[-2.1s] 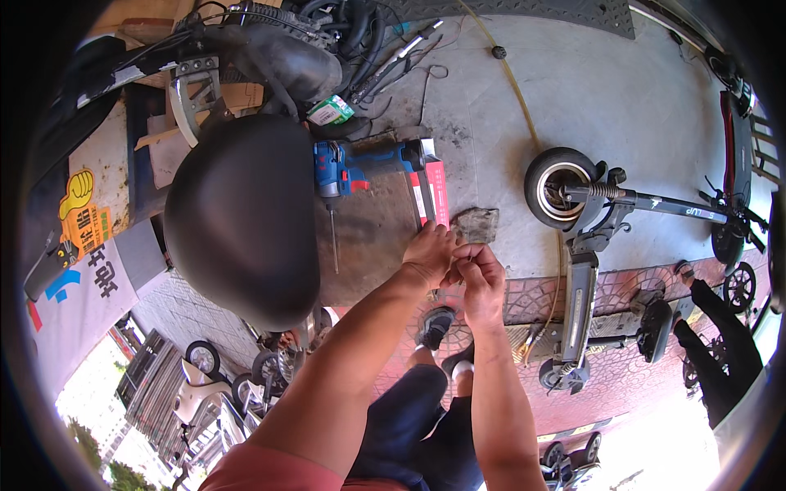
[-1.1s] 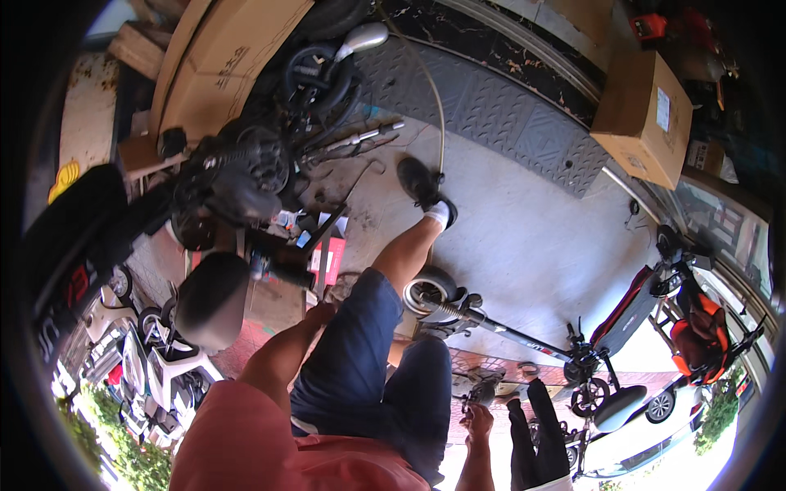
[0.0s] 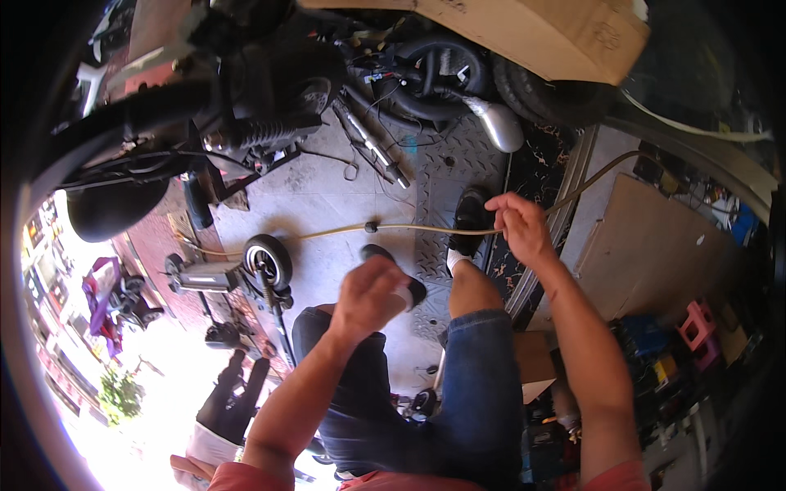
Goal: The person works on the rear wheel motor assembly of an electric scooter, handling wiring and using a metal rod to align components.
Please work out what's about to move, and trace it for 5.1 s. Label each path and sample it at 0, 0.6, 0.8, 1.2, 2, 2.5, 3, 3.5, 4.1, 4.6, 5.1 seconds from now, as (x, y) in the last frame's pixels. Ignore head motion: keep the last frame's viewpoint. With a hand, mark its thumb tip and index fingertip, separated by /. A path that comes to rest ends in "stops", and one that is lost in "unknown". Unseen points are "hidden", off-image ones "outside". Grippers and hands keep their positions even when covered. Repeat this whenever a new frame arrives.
black rubber inner tube: (436, 76) (436, 76) (436, 76) (436, 76) (436, 76) (436, 76) (433, 72) (427, 102) (374, 76) stops
left hand: (392, 278)/(398, 278) (398, 245)/(385, 236) (395, 271)/(382, 262) (402, 273)/(389, 260) (418, 272)/(410, 252) (401, 271)/(392, 247) (400, 268)/(392, 243) (397, 270)/(388, 243) (407, 280)/(403, 253) (406, 277)/(402, 249) (405, 269)/(400, 240)
right hand: (508, 211)/(491, 210) (477, 82)/(464, 81) (485, 74)/(485, 72) (482, 106)/(497, 90) (558, 128)/(557, 123) (489, 93)/(497, 101) (452, 59)/(457, 64) (463, 54)/(464, 68) (467, 57)/(461, 51) (491, 98)/(505, 85) (497, 73)/(507, 76)

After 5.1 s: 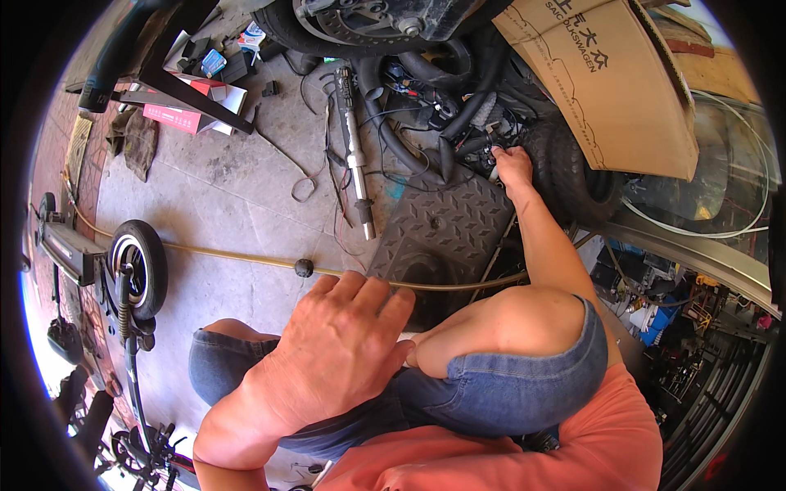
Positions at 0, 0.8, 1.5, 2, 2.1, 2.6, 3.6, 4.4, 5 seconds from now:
small brass valve stem: hidden hidden hidden hidden hidden (449, 138) (500, 176) (391, 112) (376, 129)
left hand: (404, 351)/(410, 299) (371, 343)/(371, 293) (367, 341)/(351, 304) (336, 335)/(330, 297) (329, 334)/(319, 297) (358, 202)/(350, 183) (440, 182)/(436, 178) (385, 162)/(377, 150) (363, 163)/(353, 152)
right hand: (503, 146)/(507, 154) (466, 106)/(482, 113) (408, 113)/(406, 116) (400, 96)/(410, 96) (399, 97)/(410, 97) (443, 117)/(433, 121) (499, 173)/(484, 170) (395, 61)/(399, 65) (366, 107)/(398, 104)

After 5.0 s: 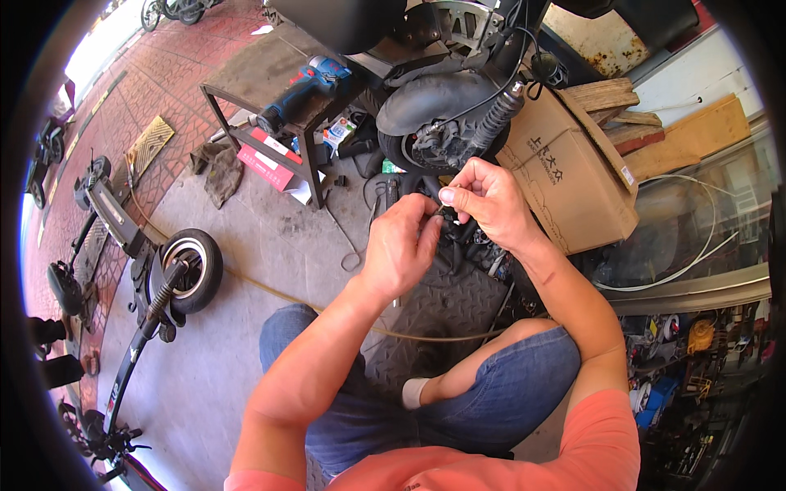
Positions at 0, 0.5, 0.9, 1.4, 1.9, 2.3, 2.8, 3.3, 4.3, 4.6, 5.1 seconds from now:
small brass valve stem: (443, 204) (431, 202) (423, 206) (424, 196) (417, 197) (424, 191) (427, 191) (424, 186) (417, 195) (421, 194) (435, 188)
left hand: (434, 219)/(431, 214) (422, 204)/(419, 201) (412, 199)/(417, 215) (409, 193)/(413, 214) (408, 193)/(414, 209) (407, 188)/(413, 203) (408, 187)/(415, 203) (406, 185)/(415, 200) (406, 191)/(411, 207) (405, 192)/(415, 206) (419, 189)/(429, 197)
right hand: (443, 192)/(454, 195) (442, 195)/(452, 213) (427, 208)/(445, 203) (423, 198)/(430, 198) (422, 202)/(427, 200) (433, 182)/(439, 204) (430, 183)/(437, 205) (431, 183)/(438, 193) (424, 200)/(424, 194) (429, 192)/(431, 192) (441, 187)/(440, 187)

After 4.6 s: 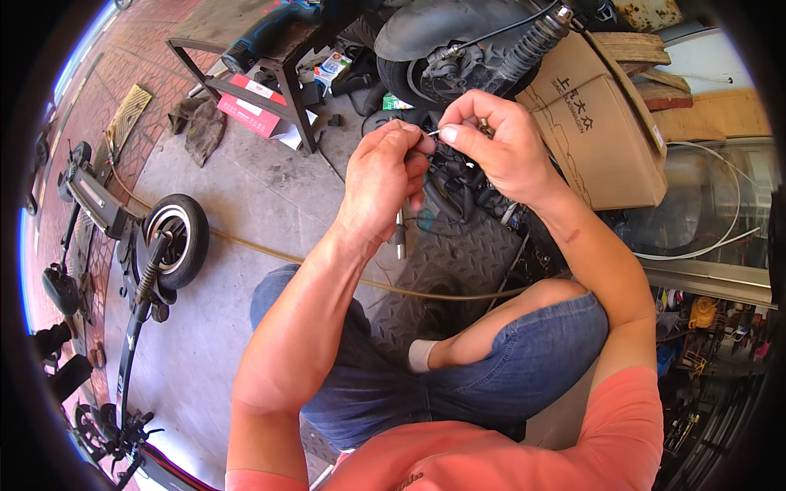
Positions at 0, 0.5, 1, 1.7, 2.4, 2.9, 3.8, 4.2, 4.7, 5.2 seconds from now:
small brass valve stem: (435, 133) (452, 126) hidden hidden hidden hidden (76, 149) (79, 155) (79, 149) (80, 143)
left hand: (413, 131)/(426, 147) (432, 127)/(443, 136) (392, 119)/(419, 143) (143, 446)/(153, 453) (44, 278)/(45, 281) (47, 181)/(48, 173) (78, 252)/(87, 262) (79, 225)/(86, 226) stops
right hand: (445, 130)/(447, 131) (460, 124)/(458, 125) (427, 105)/(435, 124) outside unknown

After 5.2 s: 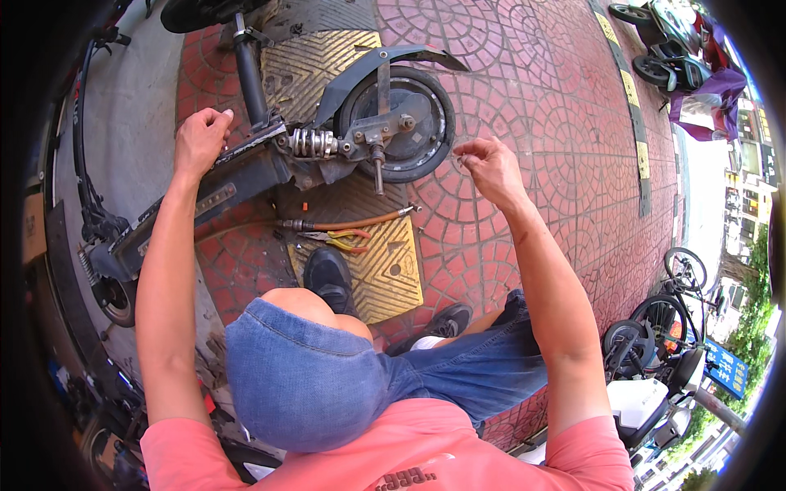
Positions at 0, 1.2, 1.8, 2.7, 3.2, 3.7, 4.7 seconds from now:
small brass valve stem: (461, 158) hidden (436, 136) (437, 138) hidden hidden hidden
air hose with orange end and metal chuck: (359, 223) (359, 223) (359, 223) (359, 223) (359, 223) (359, 223) (432, 230)
left hand: (230, 110)/(225, 126) (218, 107)/(219, 123) (218, 106)/(221, 123) (220, 105)/(223, 123) (219, 104)/(222, 122) (218, 104)/(221, 118) (408, 234)/(403, 230)
right hand: (468, 154)/(462, 149) (446, 138)/(449, 138) (441, 137)/(444, 131) (442, 138)/(451, 137) (451, 123)/(462, 141) (370, 261)/(382, 274) (455, 154)/(468, 159)

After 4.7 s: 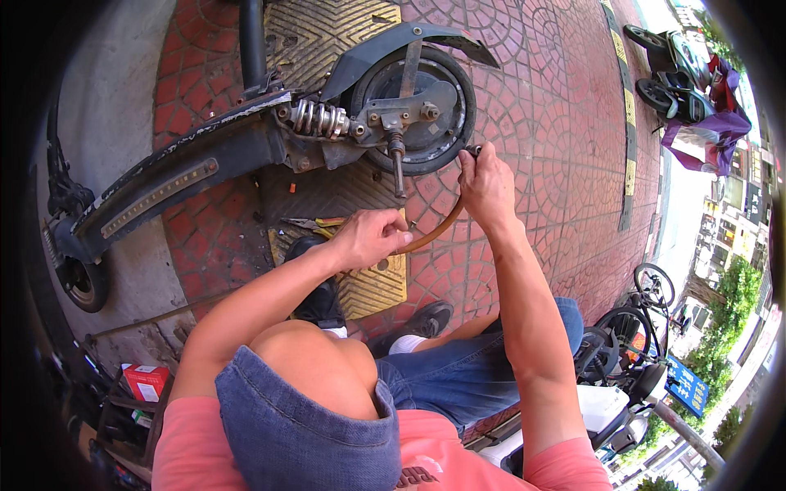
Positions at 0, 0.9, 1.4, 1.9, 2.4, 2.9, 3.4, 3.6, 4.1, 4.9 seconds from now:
air hose with orange end and metal chuck: (436, 232) (424, 209) (429, 211) (427, 211) (427, 211) (431, 210) (426, 209) stops
left hand: (405, 231)/(399, 225) (401, 164)/(400, 159) (397, 165)/(398, 160) (396, 165)/(398, 163) (395, 164)/(396, 162) (398, 162)/(401, 161) (398, 162)/(400, 162) (397, 164)/(399, 164) (388, 161)/(395, 159) (395, 164)/(400, 153)
right hand: (467, 152)/(478, 160) (453, 139)/(467, 146) (455, 144)/(469, 148) stops

